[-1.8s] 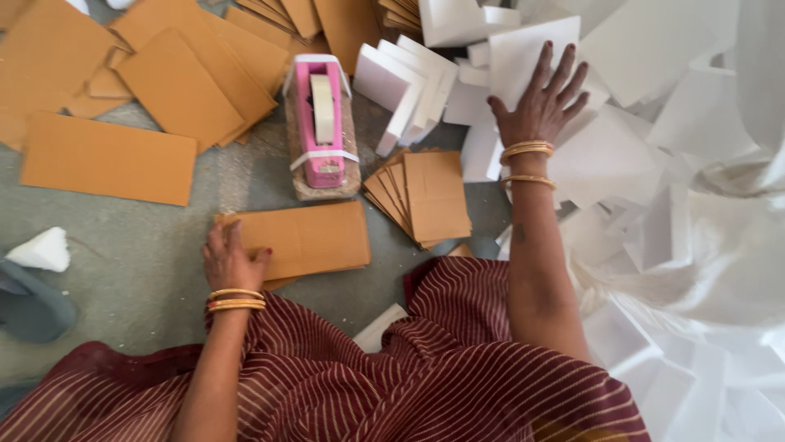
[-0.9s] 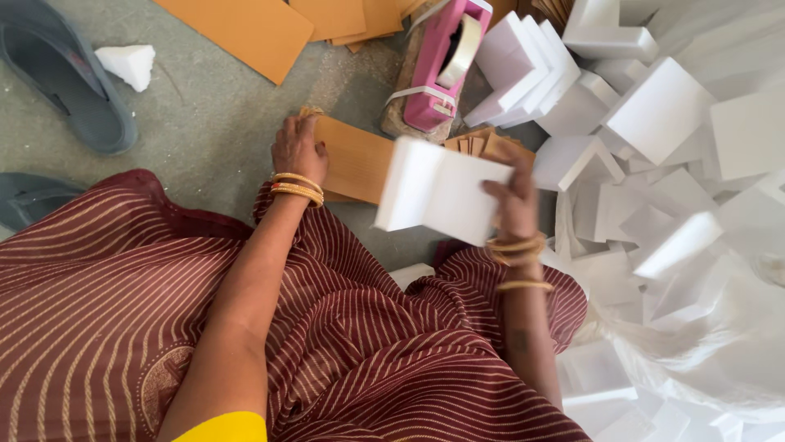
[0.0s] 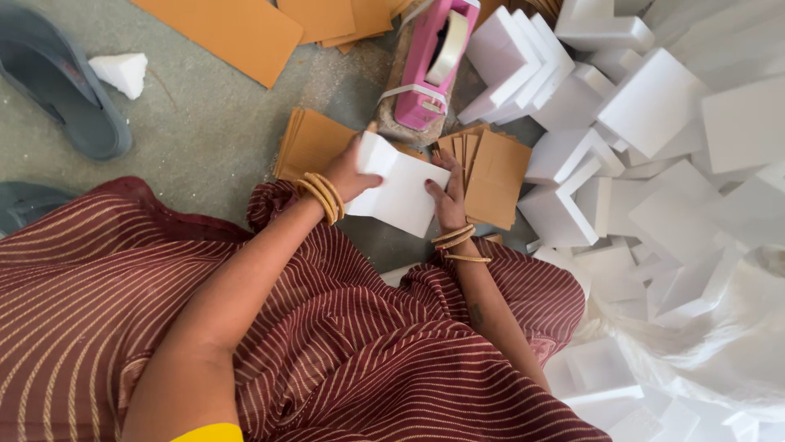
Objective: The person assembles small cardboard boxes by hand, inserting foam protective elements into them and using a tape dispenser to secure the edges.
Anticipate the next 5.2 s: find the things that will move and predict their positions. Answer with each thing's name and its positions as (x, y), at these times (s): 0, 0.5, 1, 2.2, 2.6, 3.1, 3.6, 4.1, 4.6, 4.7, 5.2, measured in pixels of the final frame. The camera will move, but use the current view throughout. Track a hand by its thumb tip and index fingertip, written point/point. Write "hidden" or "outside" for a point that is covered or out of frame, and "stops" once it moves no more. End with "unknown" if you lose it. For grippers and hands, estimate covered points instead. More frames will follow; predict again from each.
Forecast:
white foam corner piece: (395, 184) (400, 205) (392, 168) (402, 174) (400, 174) (395, 167) (401, 151) stops
long brown cardboard sheet: (402, 150) (382, 158) (354, 165) hidden hidden hidden hidden hidden hidden hidden hidden
short brown cardboard sheet: (497, 179) (497, 179) (497, 179) (497, 179) (501, 182) (405, 208) (380, 195) (389, 183) stops
left hand: (381, 173)/(370, 132) (377, 200)/(369, 168) (360, 196)/(345, 174) (390, 158)/(397, 130) (391, 154)/(394, 133) (390, 160)/(393, 133) (380, 174)/(386, 136) (382, 159)/(385, 134) (386, 165)/(388, 134) stops
right hand: (428, 183)/(442, 152) (423, 216)/(442, 182) (412, 191)/(425, 163) (492, 183)/(515, 131) (505, 174)/(534, 149) (443, 204)/(436, 185) (402, 170)/(398, 156) (400, 165)/(427, 123) (434, 154)/(424, 131) (436, 155)/(426, 132) (423, 162)/(425, 133)

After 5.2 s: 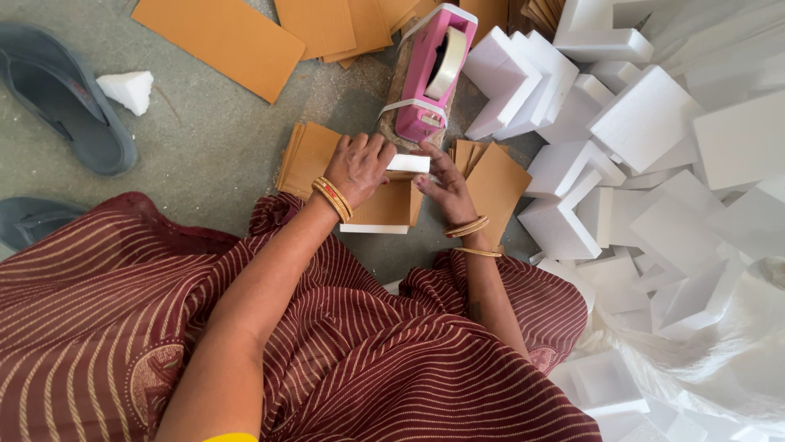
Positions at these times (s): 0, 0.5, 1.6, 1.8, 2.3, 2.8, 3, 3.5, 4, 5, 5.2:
white foam corner piece: (400, 169) (402, 166) (412, 163) (411, 160) (411, 163) (413, 165) (410, 166) (411, 196) (409, 146) (418, 171) (417, 170)
short brown cardboard sheet: (384, 200) (384, 200) (386, 197) (387, 197) (395, 195) (394, 197) (393, 196) (392, 213) (398, 179) (398, 202) (400, 202)
left hand: (384, 178)/(384, 152) (382, 169)/(386, 147) (385, 166)/(399, 140) (379, 171)/(395, 141) (378, 158)/(398, 137) (385, 160)/(399, 142) (385, 160)/(398, 144) (381, 185)/(402, 168) (366, 185)/(345, 174) (398, 176)/(406, 149) (396, 176)/(403, 151)
right hand: (417, 177)/(419, 149) (417, 174)/(420, 155) (402, 181)/(400, 181) (404, 173)/(409, 181) (450, 155)/(459, 131) (419, 131)/(439, 99) (416, 136)/(437, 102) (417, 173)/(429, 158) (422, 201)/(450, 167) (427, 171)/(449, 148) (458, 118)/(452, 122)

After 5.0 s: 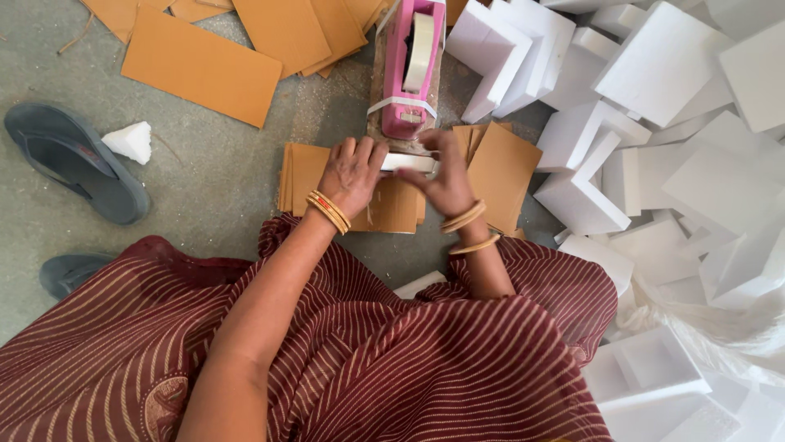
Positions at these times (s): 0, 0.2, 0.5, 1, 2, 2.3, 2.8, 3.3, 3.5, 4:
white foam corner piece: (401, 165) (401, 164) (395, 163) (397, 156) (399, 175) (399, 175) (400, 203) (386, 150) (393, 156) (390, 166)
short brown cardboard sheet: (388, 200) (391, 199) (388, 200) (382, 196) (386, 205) (388, 207) (386, 223) (389, 190) (391, 186) (401, 186)
left hand: (382, 174)/(383, 145) (382, 173)/(382, 147) (376, 167)/(380, 145) (380, 168)/(380, 141) (371, 179)/(382, 160) (379, 178)/(382, 159) (373, 194)/(385, 177) (366, 181)/(339, 163) (365, 221)/(345, 174) (388, 175)/(384, 141)
right hand: (406, 165)/(424, 135) (431, 100)/(429, 105) (410, 151)/(408, 155) (398, 173)/(409, 179) (407, 139)/(422, 104) (405, 129)/(422, 96) (402, 178)/(407, 150) (410, 194)/(425, 166) (413, 197)/(424, 163) (411, 191)/(414, 157)

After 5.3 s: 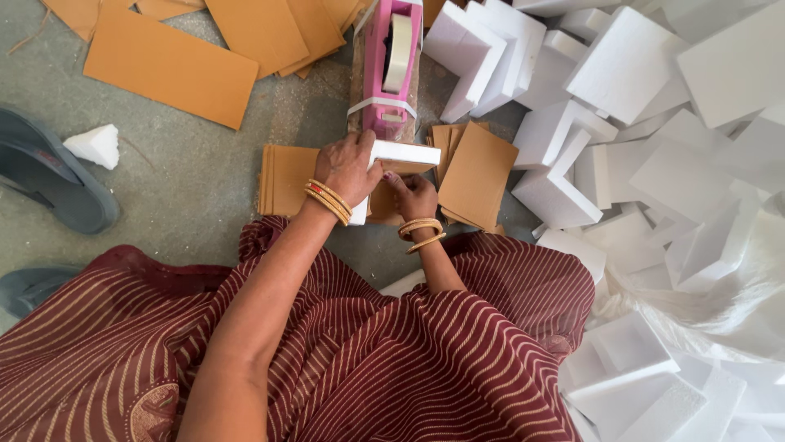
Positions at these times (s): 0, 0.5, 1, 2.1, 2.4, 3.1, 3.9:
white foam corner piece: (383, 155) (386, 160) (392, 175) (401, 195) (398, 199) (383, 173) (375, 183)
short brown cardboard sheet: (392, 176) (398, 178) (392, 188) (390, 206) (390, 211) (369, 184) (379, 187)
left hand: (377, 161)/(368, 136) (379, 168)/(369, 140) (369, 180)/(368, 148) (374, 195)/(381, 170) (371, 196)/(375, 169) (346, 175)/(352, 160) (353, 180)/(352, 159)
right hand: (389, 173)/(396, 186) (416, 182)/(439, 146) (409, 190)/(422, 168) (394, 172)/(406, 135) (397, 172)/(415, 142) (424, 191)/(418, 150) (415, 185)/(411, 159)

